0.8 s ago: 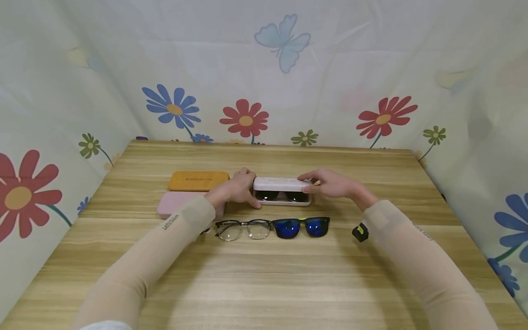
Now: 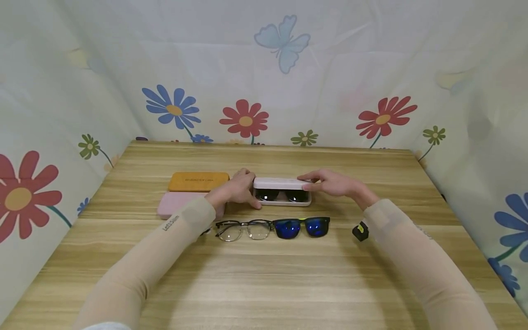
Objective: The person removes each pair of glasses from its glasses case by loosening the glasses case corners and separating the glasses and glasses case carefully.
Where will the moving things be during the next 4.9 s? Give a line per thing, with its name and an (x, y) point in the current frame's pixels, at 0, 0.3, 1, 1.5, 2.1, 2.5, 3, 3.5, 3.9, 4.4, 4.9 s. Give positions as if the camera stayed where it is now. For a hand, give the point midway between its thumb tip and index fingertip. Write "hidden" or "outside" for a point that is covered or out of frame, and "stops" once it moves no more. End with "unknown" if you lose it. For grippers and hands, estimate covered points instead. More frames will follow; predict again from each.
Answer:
right hand: (294, 182) (295, 178) (295, 172) (293, 169) (287, 179) (280, 186) stops

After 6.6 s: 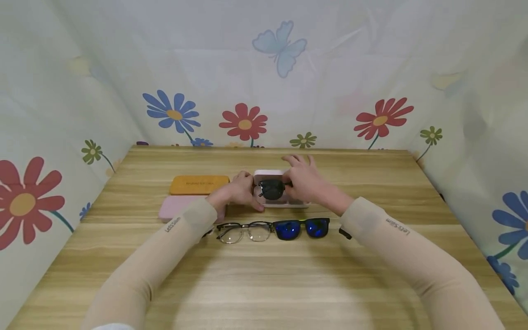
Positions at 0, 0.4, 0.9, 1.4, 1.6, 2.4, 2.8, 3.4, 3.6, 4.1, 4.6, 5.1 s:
black sunglasses with dark lenses: (285, 188) (286, 188) (292, 188) (299, 189) (302, 189) (318, 190) (327, 193) (338, 198) (342, 200) (351, 206) (356, 215) (356, 222)
right hand: (281, 188) (281, 187) (288, 187) (294, 186) (298, 186) (313, 189) (321, 193) (331, 198) (335, 200) (343, 205) (348, 213) (348, 219)

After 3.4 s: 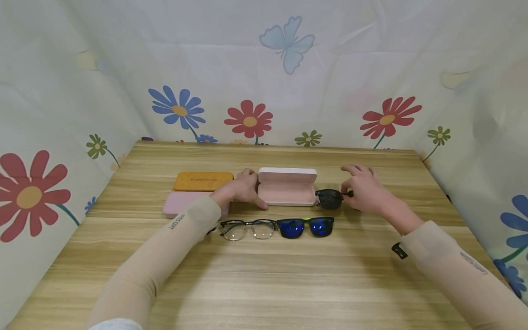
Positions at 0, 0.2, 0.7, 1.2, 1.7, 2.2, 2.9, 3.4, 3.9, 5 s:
black sunglasses with dark lenses: (344, 197) (348, 199) (357, 206) (361, 215) (361, 221) (362, 225) stops
right hand: (336, 197) (341, 199) (349, 205) (353, 213) (354, 219) (354, 222) (332, 194) (317, 181) (308, 175) (302, 170)

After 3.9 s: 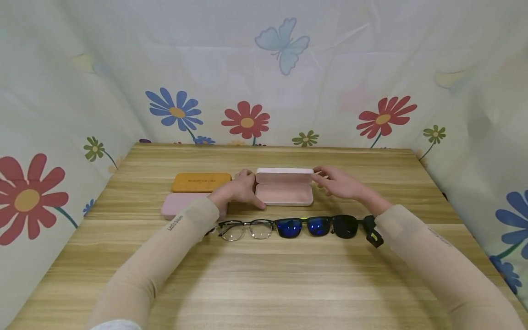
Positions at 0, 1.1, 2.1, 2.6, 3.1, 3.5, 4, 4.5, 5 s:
left hand: (257, 191) (257, 192) (259, 187) (258, 169) (257, 169) (258, 170) (259, 169) (261, 171) (261, 173)

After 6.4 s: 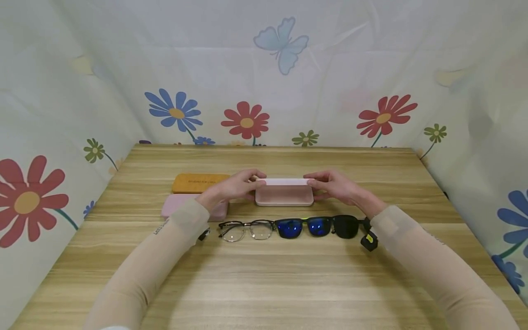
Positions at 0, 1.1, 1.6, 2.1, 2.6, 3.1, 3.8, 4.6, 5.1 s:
pale pinkish-white glasses case: (285, 192) (285, 192) (284, 191) (285, 191) (284, 191) (284, 192) (285, 189) (275, 178) (269, 174)
left hand: (262, 180) (262, 185) (262, 186) (262, 188) (261, 189) (261, 191) (265, 185) (255, 174) (249, 170)
right hand: (300, 180) (299, 184) (299, 184) (299, 186) (299, 188) (299, 192) (299, 190) (288, 179) (282, 174)

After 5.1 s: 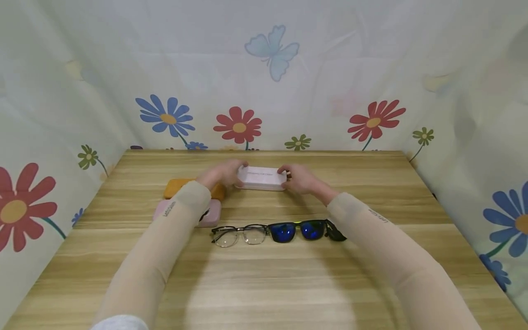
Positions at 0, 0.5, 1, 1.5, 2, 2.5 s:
pale pinkish-white glasses case: (262, 178) (256, 175) (251, 172) (238, 171) (225, 171) (212, 170)
left hand: (242, 174) (236, 172) (232, 168) (219, 167) (205, 168) (192, 168)
right hand: (275, 178) (268, 175) (275, 176) (282, 181) (290, 183) (301, 186)

